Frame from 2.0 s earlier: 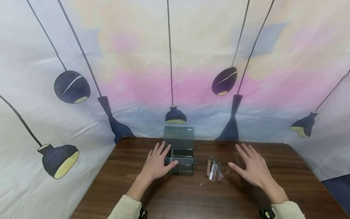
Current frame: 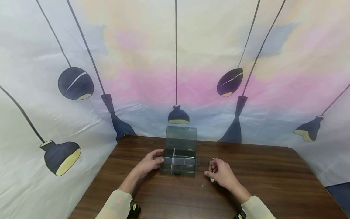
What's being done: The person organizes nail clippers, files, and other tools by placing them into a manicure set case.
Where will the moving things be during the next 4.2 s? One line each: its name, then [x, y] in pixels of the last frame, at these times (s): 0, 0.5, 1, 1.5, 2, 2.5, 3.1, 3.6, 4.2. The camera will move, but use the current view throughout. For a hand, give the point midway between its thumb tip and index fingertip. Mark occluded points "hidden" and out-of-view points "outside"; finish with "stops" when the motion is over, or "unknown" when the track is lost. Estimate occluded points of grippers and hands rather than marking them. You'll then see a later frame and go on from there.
large bronze nail clipper: [210, 168] [207, 168] [207, 168] [209, 166] [206, 158] [195, 152] [185, 151] stops
right hand: [203, 170] [205, 171] [206, 173] [208, 169] [203, 161] [192, 155] [183, 153] stops

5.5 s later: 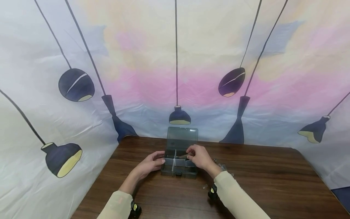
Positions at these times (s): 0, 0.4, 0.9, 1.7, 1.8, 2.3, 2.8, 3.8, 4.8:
large bronze nail clipper: [184, 156] [185, 164] stops
small dark metal nail clipper: [213, 163] [213, 163] [213, 163] [212, 164] [212, 164] [212, 164] [212, 164] [211, 162] [195, 154]
right hand: [183, 155] [186, 153] [201, 155] [209, 160] [208, 160] [208, 162] [208, 165] [208, 164] [191, 155]

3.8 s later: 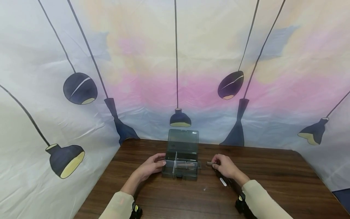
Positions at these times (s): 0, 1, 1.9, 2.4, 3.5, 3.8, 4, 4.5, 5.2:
small dark metal nail clipper: [212, 164] [195, 155] [185, 155] [184, 157] [190, 162] stops
right hand: [209, 165] [192, 157] [182, 156] [181, 158] [183, 156] [189, 156] [195, 158] [208, 163] [221, 170]

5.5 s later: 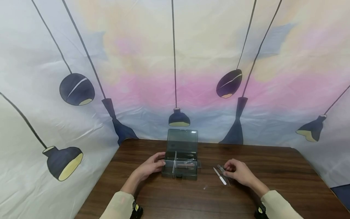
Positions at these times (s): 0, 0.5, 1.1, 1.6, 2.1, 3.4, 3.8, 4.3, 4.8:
small silver nail clipper: [223, 169] [223, 169] [223, 169] [221, 170] [223, 170] [198, 163] [189, 163] [181, 164] [179, 167]
right hand: [220, 171] [221, 172] [221, 172] [221, 171] [221, 172] [198, 165] [189, 165] [181, 166] [178, 169]

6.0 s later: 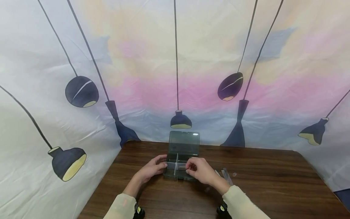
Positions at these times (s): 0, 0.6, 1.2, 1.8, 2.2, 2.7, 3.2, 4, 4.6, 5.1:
right hand: [182, 171] [201, 169] [219, 173] [224, 176] stops

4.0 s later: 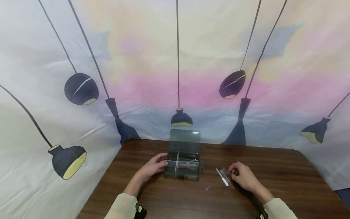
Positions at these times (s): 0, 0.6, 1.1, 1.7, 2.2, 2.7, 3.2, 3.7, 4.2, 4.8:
silver tweezers: [227, 172] [227, 173] [227, 173] [226, 173] [216, 167] [203, 166] [194, 166] [188, 167] [183, 168] [183, 169]
right hand: [227, 174] [226, 175] [227, 175] [226, 175] [216, 169] [203, 168] [194, 167] [187, 168] [183, 169] [182, 170]

